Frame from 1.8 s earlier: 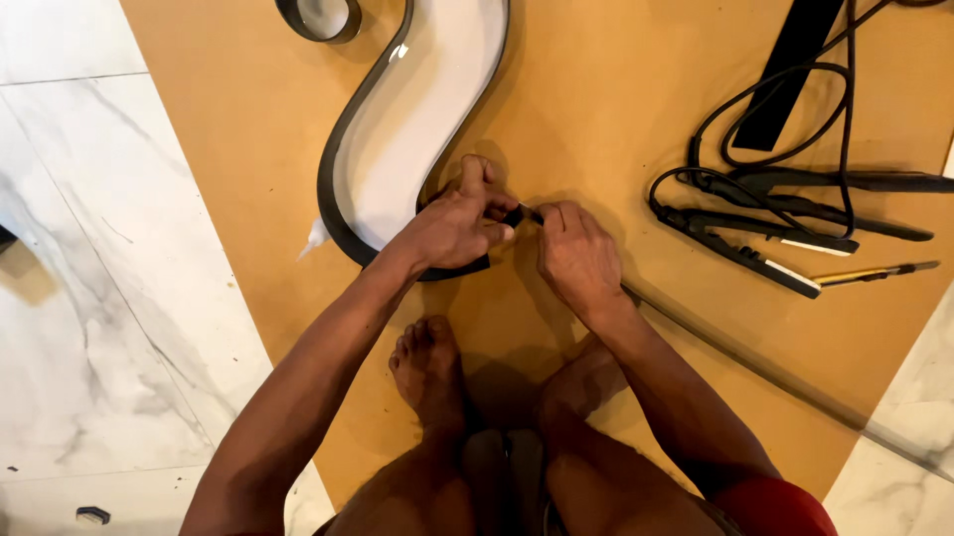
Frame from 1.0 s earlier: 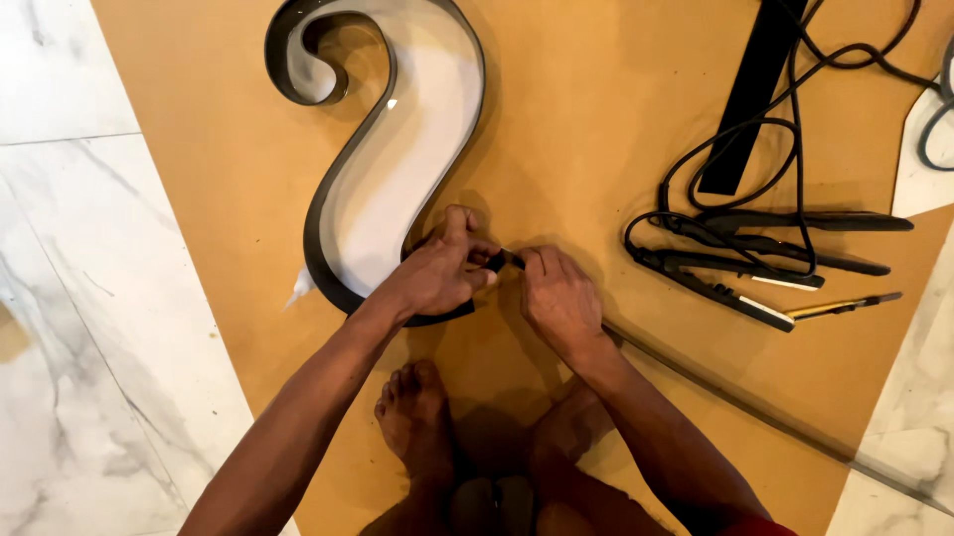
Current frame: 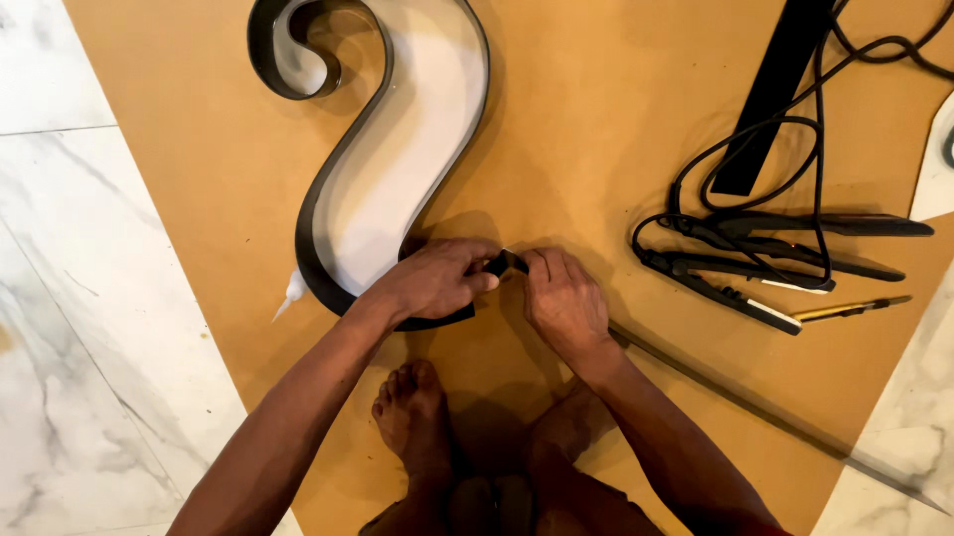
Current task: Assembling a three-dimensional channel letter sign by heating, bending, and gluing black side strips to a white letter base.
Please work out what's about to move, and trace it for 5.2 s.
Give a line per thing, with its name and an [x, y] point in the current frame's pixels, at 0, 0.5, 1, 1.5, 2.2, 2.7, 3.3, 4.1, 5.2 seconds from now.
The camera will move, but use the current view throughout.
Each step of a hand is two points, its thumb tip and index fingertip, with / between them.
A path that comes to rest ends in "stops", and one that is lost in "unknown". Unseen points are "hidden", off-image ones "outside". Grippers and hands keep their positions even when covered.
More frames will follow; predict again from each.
small white glue bottle: [294, 289] [294, 289] [294, 289] [294, 289] [294, 289] [294, 289] [294, 289] [278, 292] [526, 325]
left hand: [501, 276]/[506, 260] [499, 273]/[503, 258] [498, 277]/[503, 256] [496, 280]/[494, 252] [475, 297]/[472, 269] [192, 316]/[178, 283] [319, 307]/[285, 262] [307, 297]/[289, 278] [531, 334]/[533, 325]

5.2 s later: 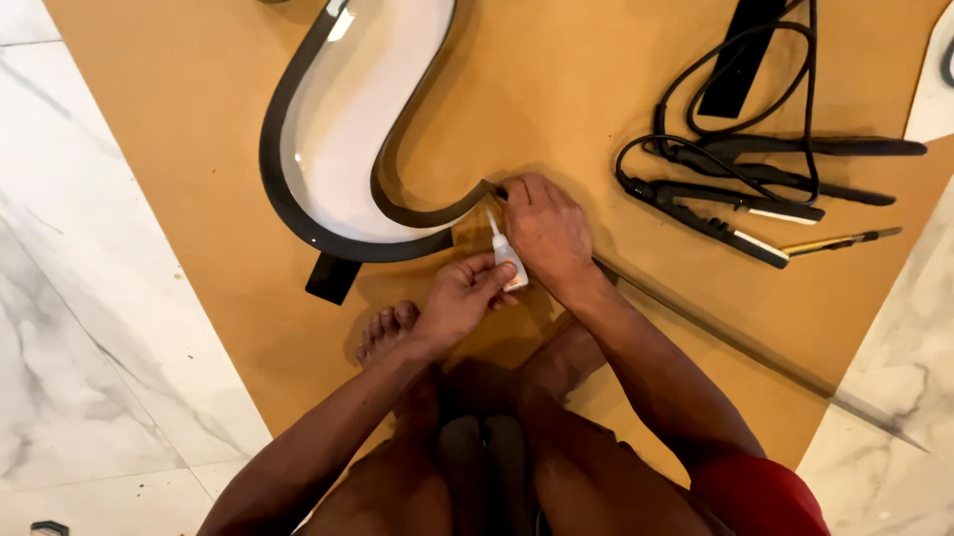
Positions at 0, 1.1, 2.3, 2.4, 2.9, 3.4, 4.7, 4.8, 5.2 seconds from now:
small white glue bottle: [507, 261] [507, 282] [203, 148] stops
left hand: [511, 267]/[514, 262] [516, 290]/[514, 289] [168, 204]/[141, 184] [217, 239]/[225, 233] [476, 202]/[469, 168] [474, 204]/[454, 179] [471, 194]/[475, 192] stops

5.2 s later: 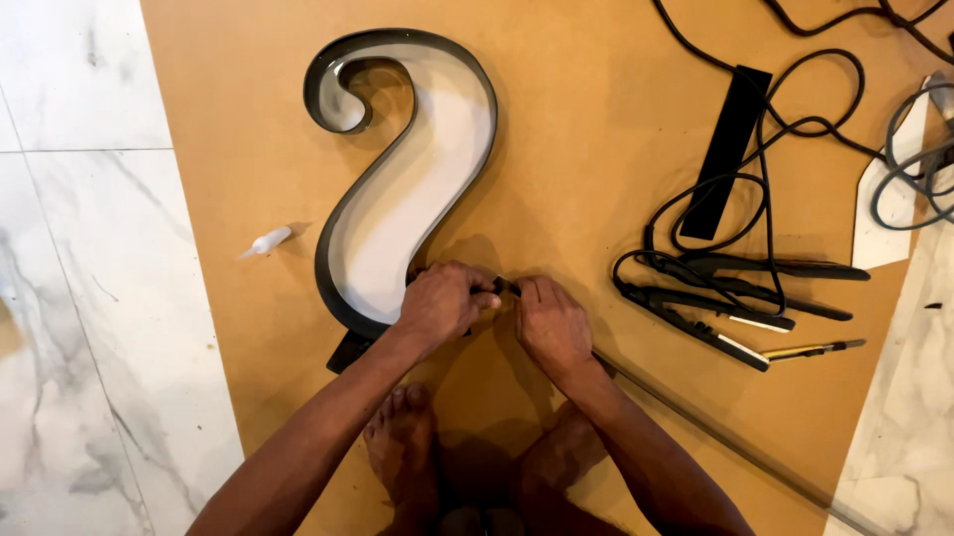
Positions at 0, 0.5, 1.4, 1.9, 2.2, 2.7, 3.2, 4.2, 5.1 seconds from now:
long black side strip: [622, 371] [622, 369] [623, 371] [624, 372] [624, 372] [626, 375] [626, 373] [638, 368] [654, 375]
left hand: [491, 292]/[493, 291] [492, 293]/[494, 290] [495, 293]/[494, 288] [491, 292]/[492, 289] [494, 293]/[492, 291] [493, 294]/[491, 291] [498, 301]/[486, 295] [477, 308]/[473, 304] [488, 315]/[487, 302]
right hand: [524, 293]/[526, 294] [523, 291]/[525, 292] [523, 292]/[527, 294] [523, 293]/[525, 290] [523, 291]/[524, 289] [523, 294]/[525, 291] [526, 296]/[526, 289] [547, 304]/[542, 295] [553, 320]/[554, 302]

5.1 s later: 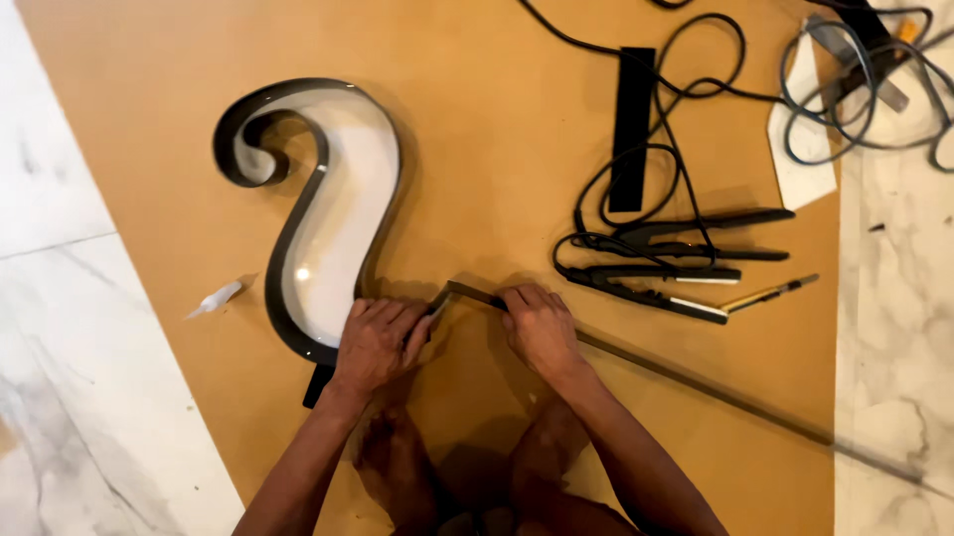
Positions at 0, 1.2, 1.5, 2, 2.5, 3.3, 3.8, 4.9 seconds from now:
long black side strip: [604, 345] [612, 343] [609, 323] [624, 331] [605, 321] [607, 323] [607, 309] [607, 303]
black hair straightener with white plates: [653, 284] [643, 290] [677, 329] [532, 321] [510, 305] [499, 301] stops
left hand: [431, 320]/[430, 309] [434, 313]/[432, 305] [448, 303]/[443, 296] [447, 295]/[440, 296] [447, 294]/[438, 295] [467, 298]/[470, 232] [461, 278]/[478, 241] [465, 283]/[483, 240]
right hand: [507, 313]/[504, 296] [635, 319]/[651, 272] [604, 365]/[656, 308] [490, 337]/[522, 290] [477, 318]/[503, 274] [471, 309]/[493, 264] [486, 321]/[488, 264] [480, 311]/[482, 257]

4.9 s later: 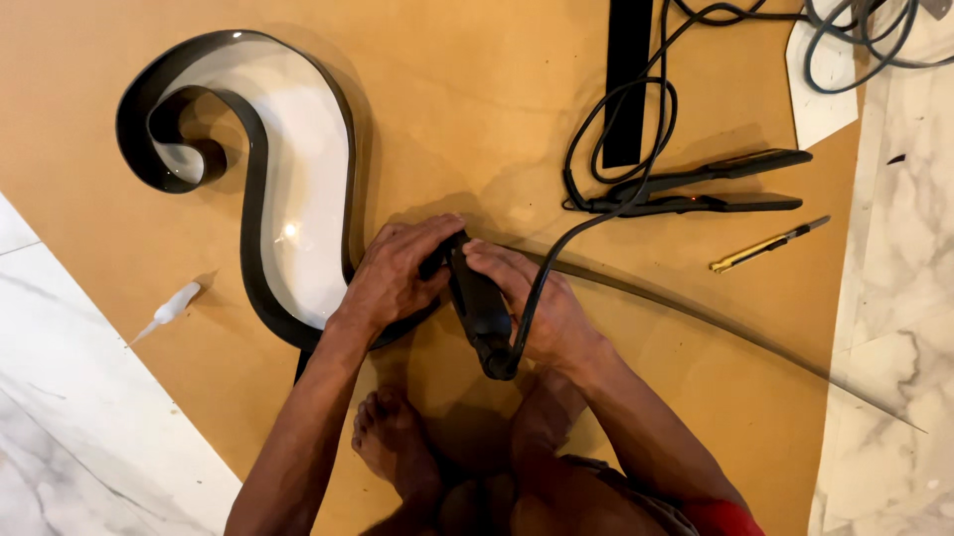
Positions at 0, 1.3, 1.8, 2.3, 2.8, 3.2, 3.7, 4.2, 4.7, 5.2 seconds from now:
long black side strip: [608, 281] [604, 289] [611, 304] [607, 296] [610, 290] [604, 290] [612, 307] [610, 310] [607, 319] [606, 320]
left hand: [451, 268]/[466, 220] [445, 272]/[461, 227] [448, 273]/[464, 231] [450, 274]/[467, 231] [442, 270]/[467, 224] [446, 273]/[464, 230] [452, 274]/[462, 231] [451, 274]/[460, 232] [446, 298]/[449, 229] [441, 310]/[426, 232]
right hand: [467, 321]/[464, 255] [457, 287]/[462, 230] [492, 296]/[482, 234] [466, 273]/[464, 237] [451, 288]/[467, 235] [458, 279]/[464, 240] [460, 301]/[473, 239] [452, 307]/[458, 256] [451, 297]/[456, 258] [447, 299]/[455, 257]

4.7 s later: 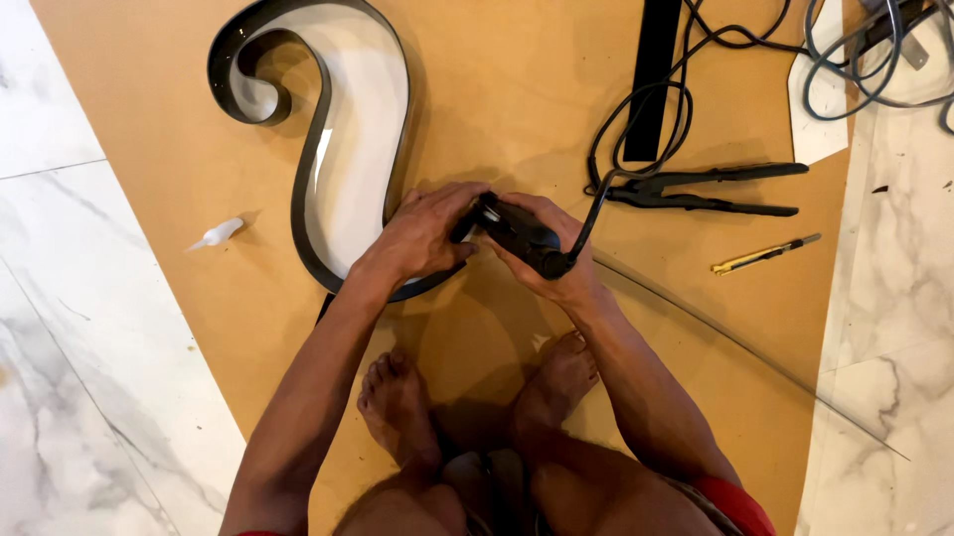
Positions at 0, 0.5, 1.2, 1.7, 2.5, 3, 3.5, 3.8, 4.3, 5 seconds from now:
left hand: [478, 248]/[488, 185] [473, 256]/[468, 184] [454, 279]/[443, 209] [449, 240]/[446, 229] [466, 265]/[449, 226] [463, 263]/[452, 234] [478, 248]/[487, 184] [486, 243]/[495, 192] [486, 224]/[493, 192] [481, 223]/[494, 193]
right hand: [491, 233]/[502, 193] [488, 233]/[502, 191] [487, 229]/[502, 188] [487, 233]/[503, 191] [493, 231]/[507, 190] [493, 233]/[506, 190] [491, 233]/[505, 193] [491, 236]/[506, 196] [483, 246]/[509, 181] [542, 245]/[550, 223]

